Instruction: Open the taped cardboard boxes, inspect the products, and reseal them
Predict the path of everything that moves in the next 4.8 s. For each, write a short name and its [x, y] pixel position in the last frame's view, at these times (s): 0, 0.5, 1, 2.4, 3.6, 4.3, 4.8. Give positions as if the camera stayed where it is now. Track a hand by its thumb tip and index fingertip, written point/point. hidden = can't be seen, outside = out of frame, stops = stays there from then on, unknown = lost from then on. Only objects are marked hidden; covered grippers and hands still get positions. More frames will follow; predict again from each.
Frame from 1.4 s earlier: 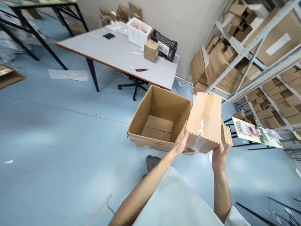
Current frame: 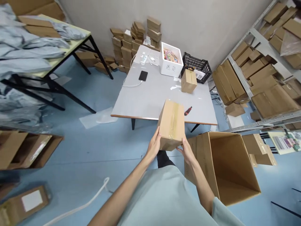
large taped cardboard box: [171, 124] [165, 99] [165, 94] stops
medium taped cardboard box: [236, 158] [236, 158] [236, 158] [236, 158] [233, 155] [231, 162] [235, 165]
right hand: [184, 137]/[180, 131] [176, 103]/[174, 104] [185, 117]/[183, 118] outside [243, 166]/[241, 165] [240, 169]/[237, 170] [244, 170]/[240, 171]

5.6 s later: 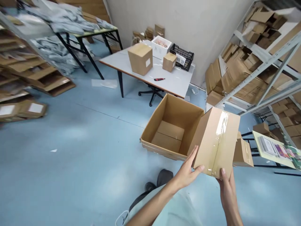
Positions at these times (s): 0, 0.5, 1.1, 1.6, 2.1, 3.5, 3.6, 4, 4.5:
medium taped cardboard box: [215, 142] [155, 89] [133, 62] [140, 54] [143, 46] hidden hidden hidden hidden
left hand: [203, 167]/[198, 146] [142, 112]/[142, 99] [122, 75]/[128, 71] [131, 64]/[136, 63] [138, 61]/[140, 63] [101, 170]/[109, 176] [93, 206]/[101, 213] outside outside
right hand: [222, 167]/[226, 159] [161, 111]/[170, 107] [130, 70]/[145, 76] [138, 58]/[149, 66] unknown

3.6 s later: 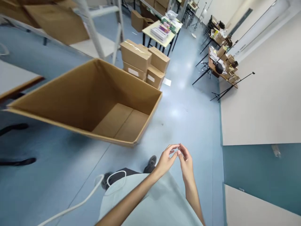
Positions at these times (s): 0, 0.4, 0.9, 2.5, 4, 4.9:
small taped cardboard box: [150, 98] [150, 98] [150, 98] hidden [167, 69] [25, 158]
small long taped cardboard box: [153, 93] [153, 93] [153, 93] [150, 93] [165, 60] [90, 92]
left hand: [178, 151]/[180, 146] [197, 127]/[198, 127] [196, 90]/[197, 91] unknown
right hand: [178, 150]/[178, 144] [198, 126]/[196, 125] [197, 88]/[195, 91] [154, 95]/[154, 94] [173, 53]/[167, 62] [119, 79]/[109, 94]

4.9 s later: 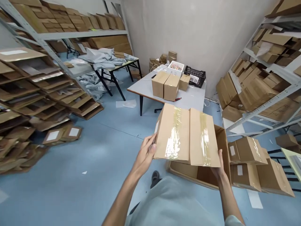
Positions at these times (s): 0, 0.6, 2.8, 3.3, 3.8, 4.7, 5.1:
large taped cardboard box: [160, 83] [160, 83] [160, 83] [160, 83] [156, 81] [149, 81] [153, 82]
medium taped cardboard box: [172, 87] [172, 87] [172, 87] [168, 84] [168, 87] [161, 82] [164, 84]
small taped cardboard box: [173, 133] [158, 99] [188, 84] [189, 81] stops
small long taped cardboard box: [204, 138] [181, 112] [197, 84] [197, 81] stops
left hand: [155, 144]/[159, 133] [144, 98]/[152, 100] unknown
right hand: [220, 149]/[207, 145] [191, 122]/[187, 125] [189, 91]/[190, 90] [187, 88]/[190, 87] [167, 86]/[174, 86] [162, 84]/[168, 85] [166, 87]/[169, 90]

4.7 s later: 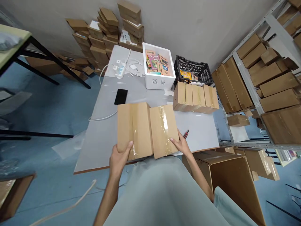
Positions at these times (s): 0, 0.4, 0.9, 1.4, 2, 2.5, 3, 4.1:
large taped cardboard box: [135, 131] [142, 130] [142, 100] [144, 90] stops
medium taped cardboard box: [164, 130] [170, 128] [167, 106] [170, 92] stops
small long taped cardboard box: [211, 99] [211, 99] [211, 99] [211, 99] [211, 97] [215, 107] [210, 127] [151, 145]
left hand: [133, 141]/[125, 143] [135, 147]/[133, 148] [135, 113]/[131, 114] [162, 115]/[151, 112] [208, 108]/[204, 104] [208, 119]/[203, 113] [204, 137]/[201, 136] [124, 150]/[128, 147]
right hand: [171, 137]/[176, 127] [178, 137]/[177, 132] [173, 113]/[172, 113] [188, 108]/[190, 107] [210, 104]/[214, 106] [212, 119]/[213, 119] [216, 118]/[216, 118] [177, 143]/[175, 143]

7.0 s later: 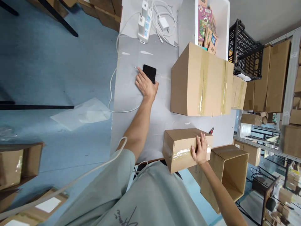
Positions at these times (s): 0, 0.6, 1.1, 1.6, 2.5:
left hand: [155, 82]/[139, 68] [156, 88]/[141, 73] [157, 91]/[145, 76] [154, 96]/[137, 78] [154, 96]/[138, 82]

